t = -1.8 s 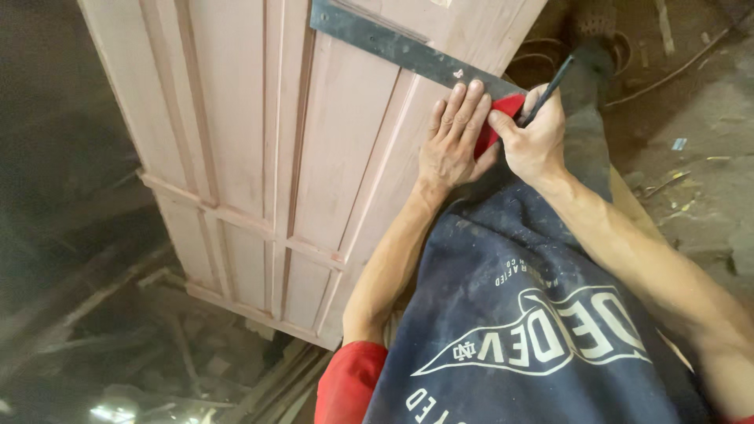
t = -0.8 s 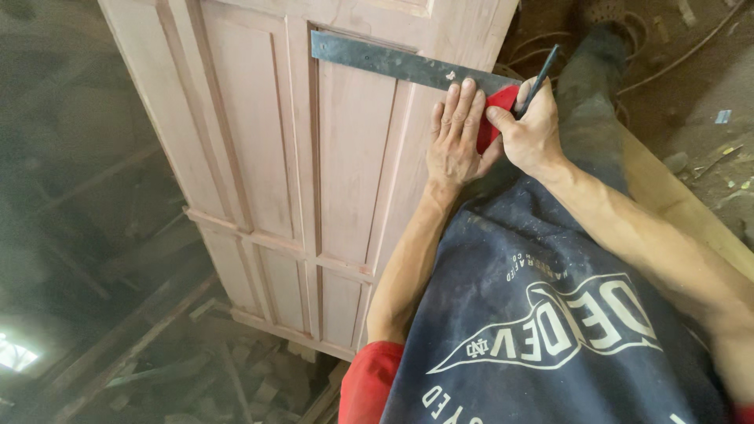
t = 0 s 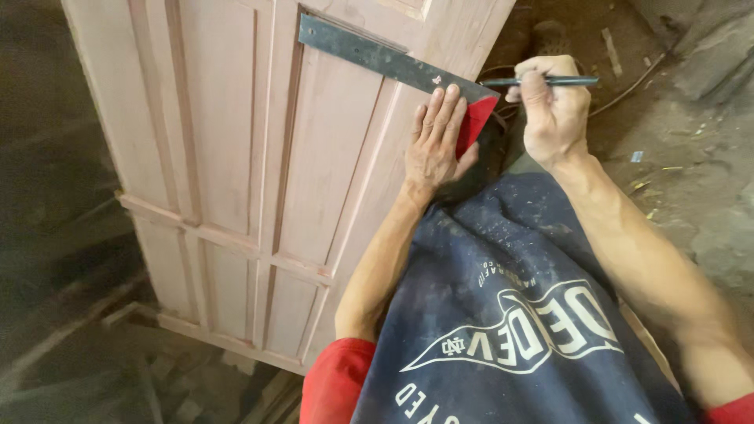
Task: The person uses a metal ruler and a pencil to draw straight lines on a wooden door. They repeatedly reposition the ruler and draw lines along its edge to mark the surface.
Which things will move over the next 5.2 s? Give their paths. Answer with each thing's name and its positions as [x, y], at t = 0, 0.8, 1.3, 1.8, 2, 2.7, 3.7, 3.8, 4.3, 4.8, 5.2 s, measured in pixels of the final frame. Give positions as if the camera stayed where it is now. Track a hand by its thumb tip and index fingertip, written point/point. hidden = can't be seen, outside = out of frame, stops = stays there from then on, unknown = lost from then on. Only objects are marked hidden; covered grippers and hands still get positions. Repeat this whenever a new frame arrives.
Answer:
black pencil: [540, 81] [497, 68] [516, 75] [529, 74] [518, 81] [528, 79] [539, 78] [516, 76] [540, 80] [523, 87] [522, 84]
right hand: [529, 73]/[522, 73] [478, 63]/[480, 64] [496, 66]/[501, 70] [514, 78]/[514, 93] [482, 107]/[506, 108] [485, 101]/[509, 102] [527, 69]/[524, 71] [496, 73]/[503, 74] [496, 92]/[519, 91] [475, 109]/[499, 103] [487, 97]/[507, 102]

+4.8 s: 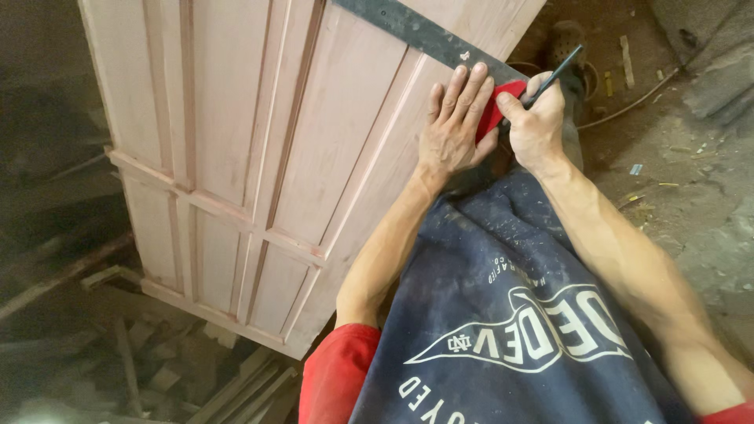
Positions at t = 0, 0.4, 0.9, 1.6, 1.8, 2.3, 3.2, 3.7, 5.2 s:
metal try square with red handle: [443, 45] [442, 45] [445, 48] [443, 47] [433, 58] [607, 108] [496, 113] [518, 27] outside
black pencil: [553, 78] [553, 73] [539, 65] [597, 63] [538, 79] [669, 112] [577, 169] [612, 108] [558, 13]
left hand: [493, 126]/[486, 75] [494, 127]/[486, 75] [493, 127]/[485, 76] [489, 128]/[483, 78] [463, 133]/[441, 91] [383, 205]/[357, 196] [397, 198]/[386, 190] [445, 116]/[440, 99] [502, 91]/[490, 8]
right hand: [499, 96]/[526, 92] [514, 84]/[534, 91] [520, 62]/[526, 60] [563, 60]/[564, 76] [501, 103]/[529, 99] [635, 90]/[673, 113] [560, 149]/[582, 158] [592, 87]/[619, 96] [501, 38]/[535, 36]

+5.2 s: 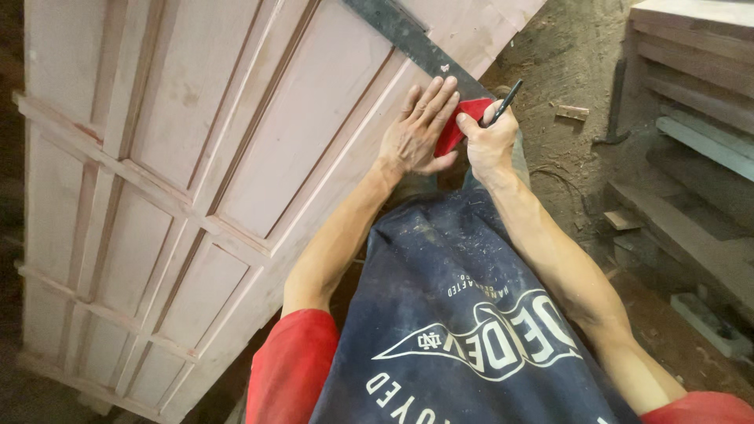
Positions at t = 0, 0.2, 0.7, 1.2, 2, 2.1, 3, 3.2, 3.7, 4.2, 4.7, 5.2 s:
metal try square with red handle: [428, 55] [430, 54] [432, 51] [431, 52] [423, 57] [423, 57] [431, 53] [434, 53] [433, 53] [427, 54] [395, 116] [388, 211]
black pencil: [503, 106] [505, 106] [508, 103] [540, 103] [514, 90] [508, 96] [511, 108] [529, 116] [519, 92] [538, 100] [477, 147] [470, 164]
left hand: [456, 154]/[454, 90] [455, 152]/[456, 92] [459, 145]/[458, 88] [458, 144]/[456, 88] [450, 151]/[449, 95] [449, 149]/[449, 92] [457, 146]/[457, 90] [461, 145]/[461, 88] [460, 148]/[459, 90] [454, 147]/[454, 89] [447, 170]/[428, 151] [454, 208]/[433, 213]
right hand: [459, 113]/[485, 119] [459, 115]/[484, 122] [465, 111]/[490, 119] [551, 80]/[532, 90] [504, 83]/[503, 83] [502, 89]/[502, 87] [474, 113]/[494, 123] [530, 98]/[516, 100] [512, 83]/[509, 80] [529, 83]/[528, 90] [451, 165]/[478, 159] [464, 196]/[486, 174]

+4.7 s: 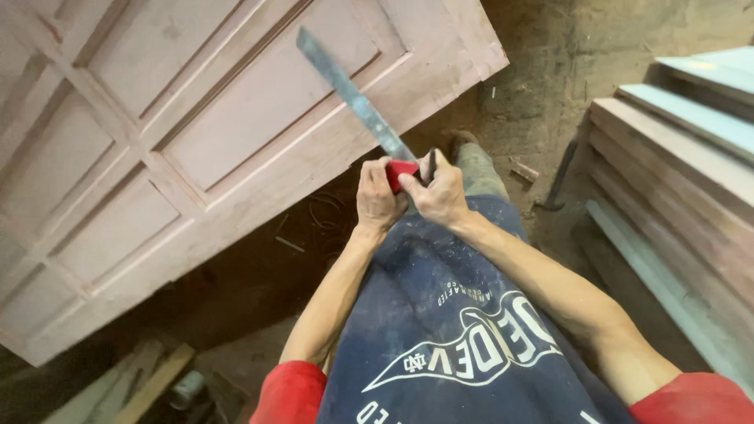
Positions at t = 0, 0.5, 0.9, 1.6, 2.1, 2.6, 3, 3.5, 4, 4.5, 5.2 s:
metal try square with red handle: [368, 117] [336, 201] [324, 248] [306, 305] [221, 324] [122, 298] [101, 296] [161, 262] [154, 260] stops
black pencil: [430, 167] [420, 180] [412, 140] [305, 217] [202, 286] [145, 282] [127, 312] [194, 285] [189, 288] stops
left hand: [401, 181]/[388, 158] [397, 217]/[377, 215] [374, 246]/[356, 246] [341, 298]/[325, 301] [252, 314]/[236, 318] [165, 307]/[145, 305] [139, 323]/[121, 314] [158, 315]/[125, 300] [170, 305]/[161, 283] [172, 300]/[163, 281] [177, 299]/[167, 279]
right hand: [403, 176]/[428, 178] [407, 207]/[430, 193] [412, 164]/[426, 156] [314, 236]/[319, 227] [212, 300]/[220, 287] [143, 298]/[158, 290] [120, 329]/[128, 315] [181, 292]/[189, 286] [174, 289]/[182, 288] [178, 288]/[185, 288] [174, 289]/[179, 286]

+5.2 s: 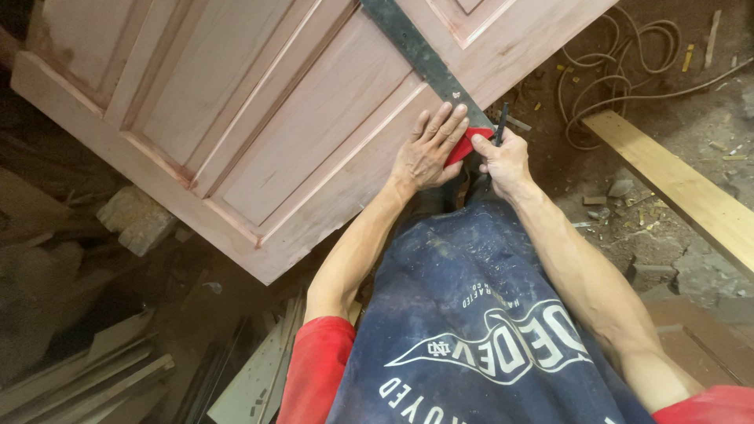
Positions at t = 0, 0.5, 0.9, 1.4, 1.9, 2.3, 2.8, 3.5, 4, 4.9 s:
metal try square with red handle: [442, 80] [445, 80] [446, 78] [445, 80] [446, 81] [446, 80] [453, 76] [468, 63] stops
black pencil: [500, 130] [526, 134] [514, 122] [519, 123] [527, 117] [563, 124] [561, 128] [541, 114] [574, 114] [538, 119]
left hand: [462, 164]/[466, 116] [463, 163]/[467, 116] [462, 164]/[469, 116] [462, 164]/[468, 117] [463, 162]/[469, 116] [465, 161]/[471, 115] [470, 160]/[478, 112] [483, 146]/[493, 97] stops
right hand: [474, 135]/[476, 133] [518, 120]/[507, 125] [477, 135]/[498, 133] [496, 127]/[500, 137] [516, 114]/[520, 108] [555, 114]/[556, 113] [555, 119]/[551, 120] [505, 120]/[522, 126] [579, 97]/[560, 104] [508, 118]/[522, 124]

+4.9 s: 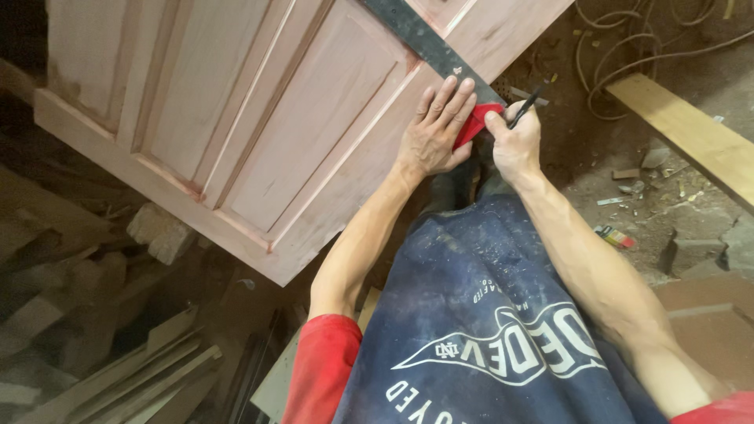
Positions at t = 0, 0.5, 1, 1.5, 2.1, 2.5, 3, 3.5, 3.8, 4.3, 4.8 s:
metal try square with red handle: [442, 57] [443, 53] [446, 49] [448, 41] [451, 30] [451, 33] [443, 48] [437, 63] [418, 83] stops
black pencil: [522, 111] [529, 102] [531, 100] [534, 97] [536, 89] [579, 66] [518, 89] [503, 122] [485, 135] [477, 142] [483, 135]
left hand: [468, 142]/[473, 90] [469, 140]/[472, 86] [471, 136]/[475, 84] [477, 129]/[481, 77] [485, 112]/[488, 62] [482, 114]/[485, 65] [469, 135]/[471, 82] [461, 151]/[455, 94] [449, 167]/[443, 111] [439, 164]/[440, 116] [442, 163]/[441, 115]
right hand: [489, 112]/[505, 117] [490, 108]/[507, 112] [493, 105]/[507, 111] [498, 99]/[515, 107] [503, 85]/[522, 96] [580, 45]/[559, 62] [506, 82]/[508, 79] [468, 127]/[485, 132] [452, 141]/[468, 148] stops

